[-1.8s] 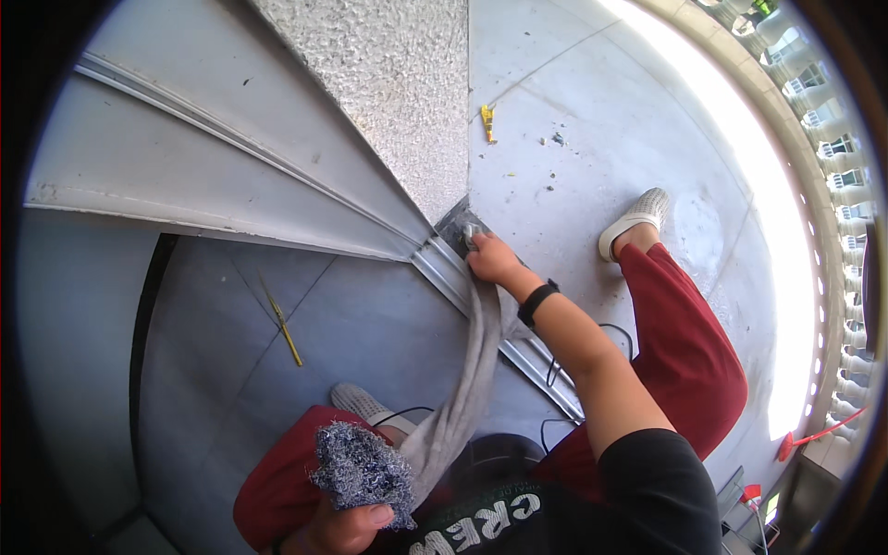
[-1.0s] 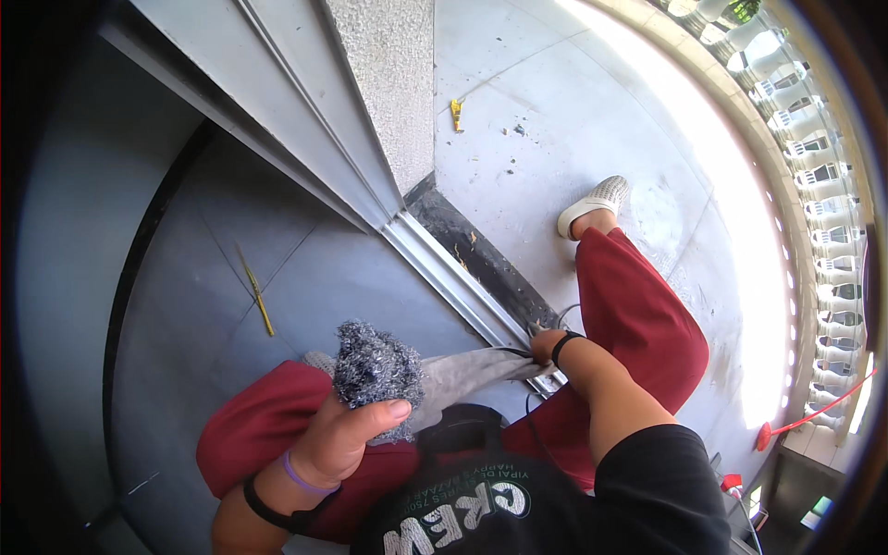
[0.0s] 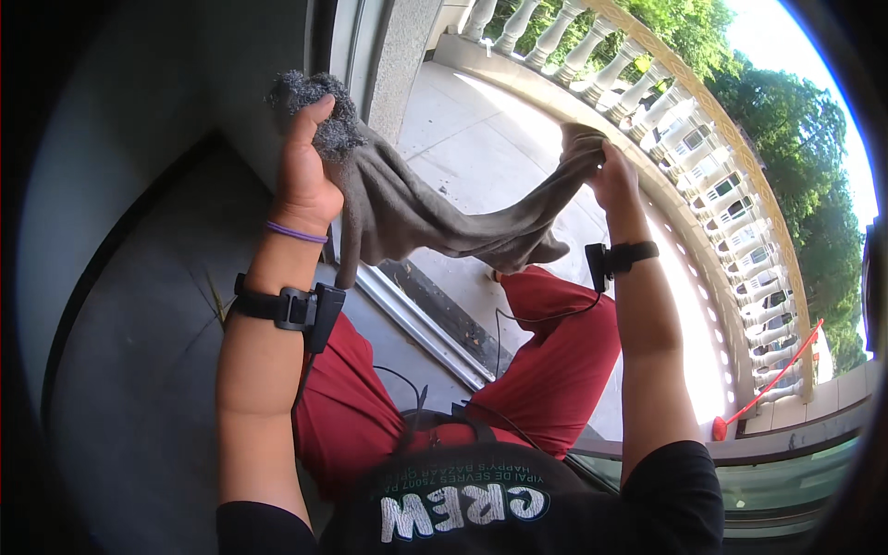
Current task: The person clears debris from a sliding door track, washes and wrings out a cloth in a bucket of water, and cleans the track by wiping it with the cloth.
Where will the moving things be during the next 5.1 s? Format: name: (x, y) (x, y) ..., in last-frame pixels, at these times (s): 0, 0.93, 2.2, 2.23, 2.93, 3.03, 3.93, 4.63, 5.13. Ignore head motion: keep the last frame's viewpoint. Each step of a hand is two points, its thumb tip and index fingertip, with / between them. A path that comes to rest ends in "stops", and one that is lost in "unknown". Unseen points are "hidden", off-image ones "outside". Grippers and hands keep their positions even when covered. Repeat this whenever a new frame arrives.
grey cleaning cloth: (458, 229) (391, 333) (375, 324) (373, 324) (439, 382) (439, 375) (436, 372) (395, 354) (364, 304)
steel wool scrubber: (318, 112) (345, 257) (359, 243) (356, 242) (422, 311) (417, 296) (416, 282) (363, 264) (354, 223)
left hand: (332, 98)/(339, 90) (363, 278)/(365, 276) (385, 255)/(358, 255) (382, 254)/(355, 253) (446, 332)/(446, 324) (440, 317)/(442, 311) (434, 309)/(435, 295) (399, 290)/(393, 285) (362, 229)/(360, 235)
right hand: (612, 142)/(592, 139) (397, 302)/(395, 289) (400, 330)/(398, 312) (398, 327)/(396, 309) (470, 415)/(482, 414) (473, 401)/(487, 405) (470, 402)/(479, 408) (431, 356)/(435, 356) (376, 270)/(369, 260)

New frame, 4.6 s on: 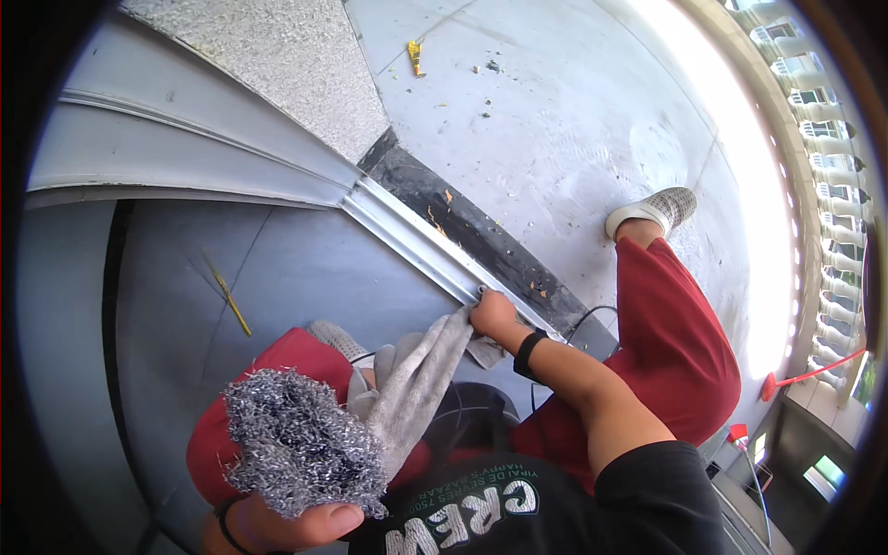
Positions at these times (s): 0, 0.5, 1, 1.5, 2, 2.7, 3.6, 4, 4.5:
grey cleaning cloth: (419, 382) (359, 347) (373, 245) (473, 288) (451, 483) (318, 538) (527, 498) (646, 276) (562, 161)
steel wool scrubber: (301, 443) (243, 420) (91, 468) (112, 424) (177, 537) (148, 544) (271, 435) (467, 339) (424, 255)
left hand: (364, 515)/(364, 440) (256, 478)/(274, 391) (97, 506)/(72, 410) (135, 462)/(100, 360) outside/(136, 465) outside/(129, 535) (333, 504)/(336, 332) (473, 396)/(494, 358) (430, 292)/(417, 273)
right hand: (480, 310)/(485, 304) (390, 215)/(379, 200) (683, 86)/(668, 67) (753, 111)/(740, 88) (710, 116)/outside unknown

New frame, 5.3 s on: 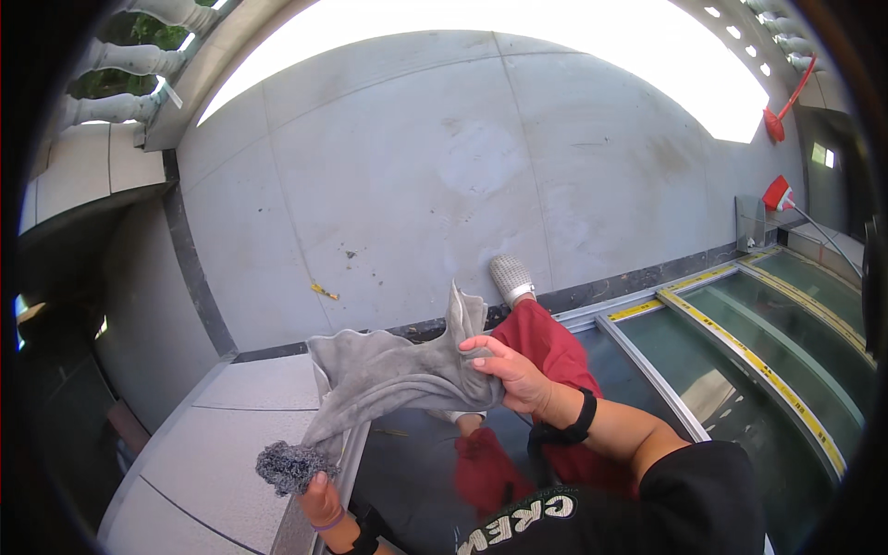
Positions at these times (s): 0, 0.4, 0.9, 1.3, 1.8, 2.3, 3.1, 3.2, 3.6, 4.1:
grey cleaning cloth: (400, 372) (414, 498) (570, 520) (599, 506) (563, 469) (598, 484) (587, 475) (586, 476) (573, 474) (580, 496)
steel wool scrubber: (293, 466) (330, 554) (508, 534) (581, 527) (572, 479) (580, 466) (582, 492) (577, 488) (572, 469) (568, 388)
left hand: (319, 475)/(294, 447) (370, 552)/(346, 511) outside/(538, 539) (590, 542)/(593, 532) (580, 488)/(579, 485) (594, 475)/(594, 474) (584, 506)/(586, 499) (580, 501)/(581, 496) (578, 484)/(581, 473) (578, 422)/(569, 401)
right hand: (478, 358)/(463, 344) (429, 514)/(399, 463) (592, 507)/(590, 506) (601, 498)/(604, 494) (558, 451)/(557, 446) (592, 497)/(592, 489) (582, 473)/(584, 470) (575, 475)/(587, 471) (548, 469)/(554, 457) (580, 514)/(588, 503)

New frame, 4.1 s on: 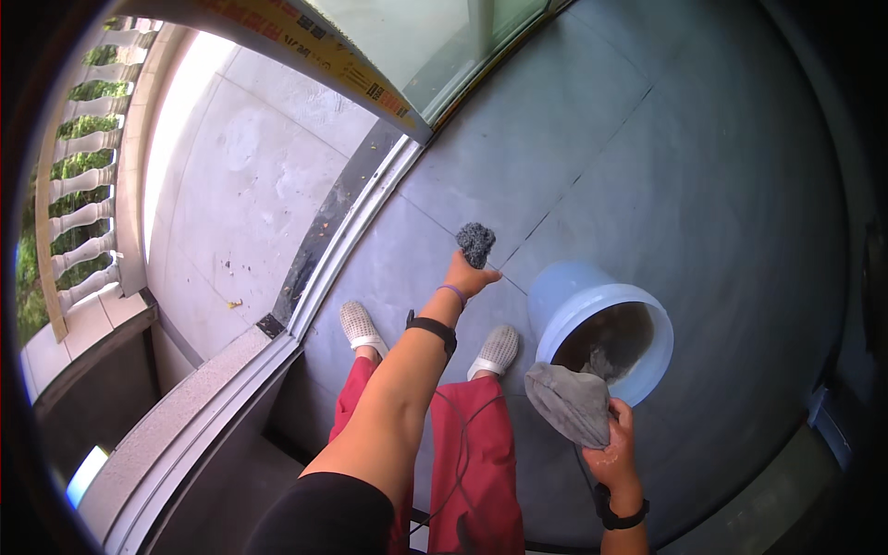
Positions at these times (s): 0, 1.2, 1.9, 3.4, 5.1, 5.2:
grey cleaning cloth: (570, 402) (643, 371) (629, 423) (596, 477) (628, 436) (629, 435)
steel wool scrubber: (475, 243) (508, 210) stops
left hand: (497, 275)/(469, 255) (616, 348)/(630, 375) (615, 420)/(648, 419) (570, 409)/(589, 433) (624, 468)/(631, 463) (631, 462)/(637, 457)
right hand: (590, 440)/(599, 411) (674, 398)/(676, 388) (689, 406)/(657, 345) (610, 504)/(625, 473) (610, 400)/(602, 407) (617, 397)/(607, 402)

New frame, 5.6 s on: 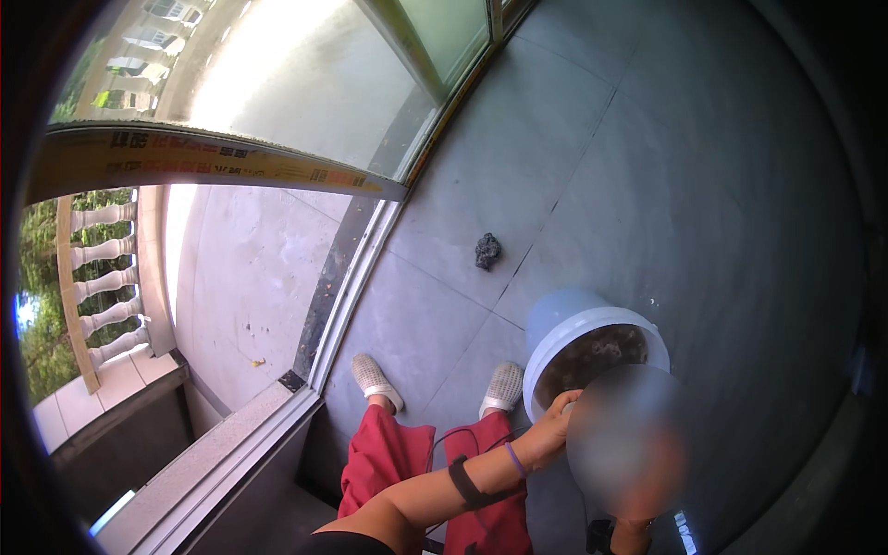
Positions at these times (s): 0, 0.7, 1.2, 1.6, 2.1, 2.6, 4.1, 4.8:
grey cleaning cloth: (615, 423) (435, 472) (413, 455) (353, 426) (326, 374) (362, 312) (356, 339) (384, 298)
left hand: (588, 404)/(588, 394) (415, 513)/(443, 450) (365, 482)/(376, 438) (288, 448)/(313, 422) (276, 425)/(289, 398) (344, 361)/(353, 342) (367, 368)/(367, 357) (380, 356)/(379, 335)
right hand: (645, 482)/(660, 438) (489, 475)/(490, 452) (504, 460)/(506, 450) (437, 440)/(458, 410) (406, 289)/(415, 286) (385, 239)/(392, 227) (350, 307)/(346, 304) (389, 217)/(386, 207)

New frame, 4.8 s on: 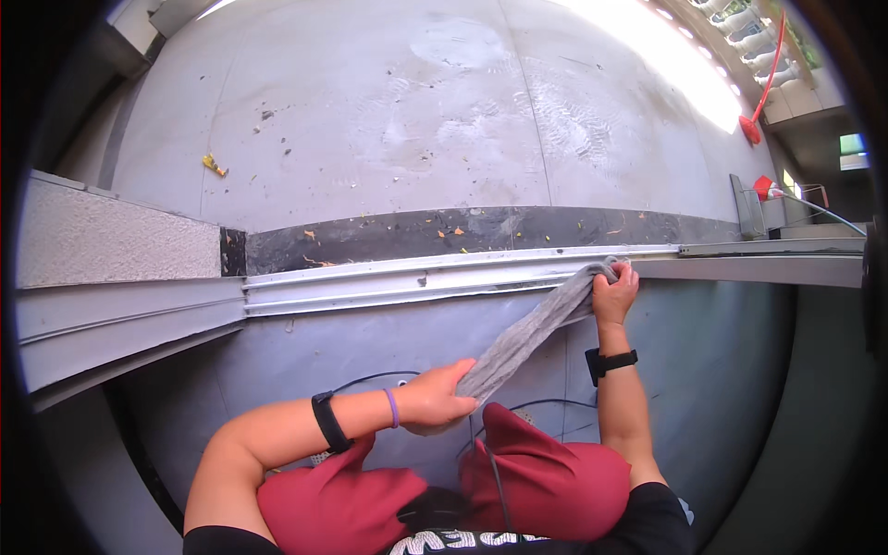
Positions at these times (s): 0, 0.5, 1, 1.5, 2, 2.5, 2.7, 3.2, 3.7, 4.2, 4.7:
grey cleaning cloth: (524, 337) (558, 328) (483, 317) (456, 328) (511, 335) (519, 319) stops
left hand: (477, 405)/(478, 368) (499, 401)/(506, 371) (417, 370)/(446, 350) (414, 411)/(435, 405) (417, 421)/(454, 413) (478, 389)/(501, 381) (476, 380)/(503, 367) (465, 380)/(492, 366) (476, 381)/(504, 363) stops
right hand: (603, 276)/(613, 267) (633, 283)/(641, 278) (558, 314)/(569, 292) (528, 331)/(536, 316) (613, 286)/(614, 281) (605, 278)/(607, 277) (605, 277)/(607, 274) (596, 288)/(603, 285) (600, 279)/(602, 285) (603, 282)/(602, 283) (597, 276)/(597, 282)

